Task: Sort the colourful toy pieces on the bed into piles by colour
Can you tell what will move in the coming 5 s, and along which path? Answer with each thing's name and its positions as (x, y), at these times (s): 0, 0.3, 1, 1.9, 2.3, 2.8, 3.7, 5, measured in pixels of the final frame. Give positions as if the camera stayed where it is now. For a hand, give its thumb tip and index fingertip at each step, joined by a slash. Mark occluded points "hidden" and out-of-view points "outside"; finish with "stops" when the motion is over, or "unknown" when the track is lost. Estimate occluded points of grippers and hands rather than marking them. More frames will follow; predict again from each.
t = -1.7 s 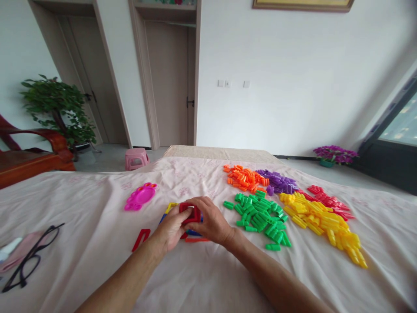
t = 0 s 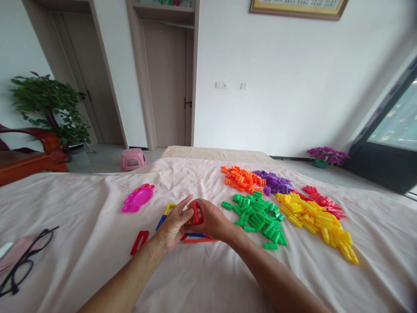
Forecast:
stack of red square tiles: (195, 213) (205, 198) (212, 189) stops
yellow square tile stack: (169, 209) (169, 209) (169, 209) (176, 210) (180, 210) (205, 201) (217, 201) (214, 201)
blue square tile stack: (161, 222) (161, 222) (161, 222) (171, 224) (176, 225) (207, 213) (222, 214) (218, 216)
blue square tile: (194, 232) (194, 232) (194, 232) (196, 243) (194, 254) (194, 254) (194, 254) (178, 224)
teal triangle tile: hidden (184, 226) (184, 226) (182, 241) (179, 251) (179, 252) (179, 252) (169, 218)
red semicircle tile: hidden (180, 233) (180, 233) (177, 251) (173, 262) (172, 262) (172, 262) (164, 232)
purple triangle tile: hidden (197, 214) (197, 214) (196, 227) (197, 236) (197, 236) (197, 236) hidden
pair of red rectangular tiles: hidden (212, 229) (212, 229) (215, 248) (213, 260) (213, 259) (213, 259) (192, 248)
orange stick: (199, 241) (199, 241) (199, 241) (196, 260) (197, 279) (206, 276) stops
left hand: (195, 210)/(194, 197) (182, 198)/(177, 188) (143, 202)/(144, 196) unknown
right hand: (187, 231)/(191, 212) (201, 209)/(205, 198) (211, 201)/(214, 187) (198, 222)/(197, 222) (199, 226)/(199, 230) (211, 205)/(210, 210) (214, 202)/(212, 207) (198, 228)/(193, 228)

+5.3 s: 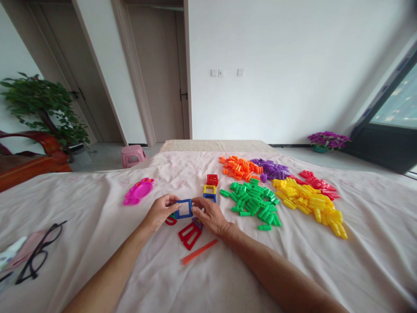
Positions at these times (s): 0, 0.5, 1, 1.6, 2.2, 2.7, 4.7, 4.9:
blue square tile: (184, 209) (204, 194) (210, 196) stops
teal triangle tile: (174, 214) (175, 215) (174, 214) (176, 212) (183, 209) hidden (176, 213) (176, 213)
red semicircle tile: (170, 221) (174, 222) (176, 221) (180, 216) (191, 213) (201, 203) (196, 218) (196, 218)
pair of red rectangular tiles: (190, 235) (190, 235) (190, 235) (190, 235) (190, 235) (190, 235) (153, 225) (156, 228)
red rectangular tile: (140, 229) (140, 229) (140, 229) (140, 229) (140, 229) (140, 229) (144, 233) (147, 237)
left hand: (183, 204)/(180, 202) (183, 205)/(179, 205) (180, 205)/(178, 204) (179, 207)/(177, 200) (183, 205)/(182, 198) (187, 222)/(187, 216) (146, 226)/(146, 225) (149, 230)/(153, 226)
right hand: (192, 208)/(190, 205) (207, 193)/(206, 190) (215, 197)/(213, 191) (206, 200)/(201, 199) (195, 210)/(195, 212) (202, 198)/(201, 200) (198, 205)/(193, 207) (197, 206)/(192, 208)

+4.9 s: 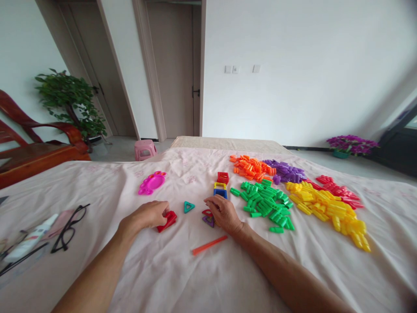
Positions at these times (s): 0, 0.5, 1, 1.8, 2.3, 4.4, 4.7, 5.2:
pair of red rectangular tiles: (168, 219) (174, 206) (191, 212) (192, 214) (192, 213) (226, 171) stops
red rectangular tile: (164, 225) (172, 208) hidden hidden hidden hidden hidden hidden
left hand: (162, 220)/(165, 217) (170, 211)/(172, 210) (186, 213)/(188, 209) (186, 214)/(190, 213) (185, 215)/(190, 212) (175, 195)/(178, 195) (175, 196)/(178, 196) (197, 212)/(200, 208)
right hand: (208, 202)/(203, 204) (208, 203)/(203, 204) (194, 215)/(192, 210) (193, 215)/(196, 216) (195, 213)/(195, 213) (231, 170)/(231, 171) (220, 181)/(218, 180) (208, 219)/(204, 210)

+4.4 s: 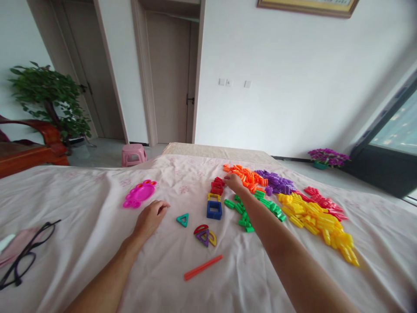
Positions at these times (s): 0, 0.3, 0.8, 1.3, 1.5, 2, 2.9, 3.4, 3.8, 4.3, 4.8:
red semicircle tile: (201, 230) (201, 230) (196, 233) (204, 226) hidden hidden (194, 228) (197, 235) (195, 224) (197, 222) (199, 222)
purple triangle tile: (203, 237) (203, 237) (203, 237) (203, 237) (203, 237) (195, 257) (193, 267) stops
yellow semicircle tile: (212, 238) (212, 238) (212, 238) (212, 238) (212, 238) (205, 257) (203, 234) (200, 242) (195, 223) stops
small lime green tile: hidden hidden hidden (189, 221) (188, 220) (191, 222) (195, 227) (197, 230) (193, 220) stops
left hand: (165, 207)/(169, 208) (166, 209)/(169, 208) (190, 227)/(193, 223) (189, 225)/(189, 230) (186, 226)/(189, 224) (188, 227)/(190, 222) (187, 223)/(193, 223) (189, 231)/(201, 225) (194, 225)/(199, 219) (197, 226)/(200, 221) (198, 224)/(199, 220)
right hand: (225, 180)/(225, 182) (214, 192)/(212, 191) (201, 236)/(197, 226) (204, 228)/(199, 224) (209, 241)/(207, 232) (207, 252)/(203, 246) (198, 238)/(197, 236) (197, 234)/(193, 228) (198, 228)/(197, 223) (198, 225)/(201, 228) (199, 225)/(202, 225)

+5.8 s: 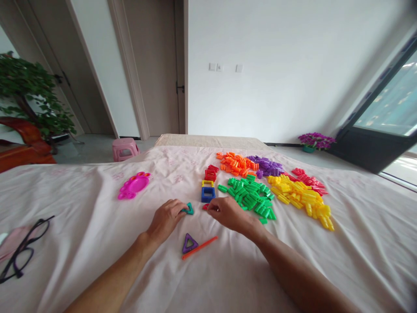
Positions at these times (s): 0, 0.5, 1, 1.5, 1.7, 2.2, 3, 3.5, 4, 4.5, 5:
teal triangle tile: (188, 210) (200, 214) (198, 217) stops
purple triangle tile: (189, 243) (188, 243) (206, 221) (211, 221) stops
orange stick: (199, 248) (199, 248) (199, 248) (199, 248) (199, 249) (209, 231) stops
pink toy plate: (134, 185) (134, 185) (134, 185) (134, 185) (134, 185) (134, 185) (139, 184) (155, 184) (182, 171) (191, 171) (191, 171)
left hand: (186, 213)/(189, 212) (192, 211)/(198, 210) (191, 214)/(195, 215) (192, 221)/(193, 220) (192, 225)/(197, 217) (193, 216)/(194, 219) (137, 194)/(131, 191) (149, 195)/(145, 189) (177, 179)/(173, 175) (182, 179)/(176, 170) (168, 196)/(166, 186)
right hand: (212, 210)/(210, 215) (191, 248)/(184, 237) (206, 216)/(204, 214) (212, 218)/(208, 217) (207, 248)/(205, 240) (217, 226)/(219, 230) (215, 202)/(217, 206) (217, 204)/(218, 209) (216, 205)/(216, 209) (216, 202)/(217, 207) (216, 200)/(217, 206)

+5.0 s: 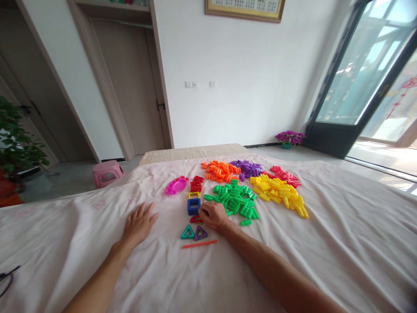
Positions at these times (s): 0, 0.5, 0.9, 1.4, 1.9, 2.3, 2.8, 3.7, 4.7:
right hand: (202, 211)/(203, 217) (201, 210)/(205, 218) (199, 213)/(203, 220) (198, 213)/(202, 220) (198, 213)/(203, 221) (198, 214)/(200, 220) (197, 214)/(197, 220) stops

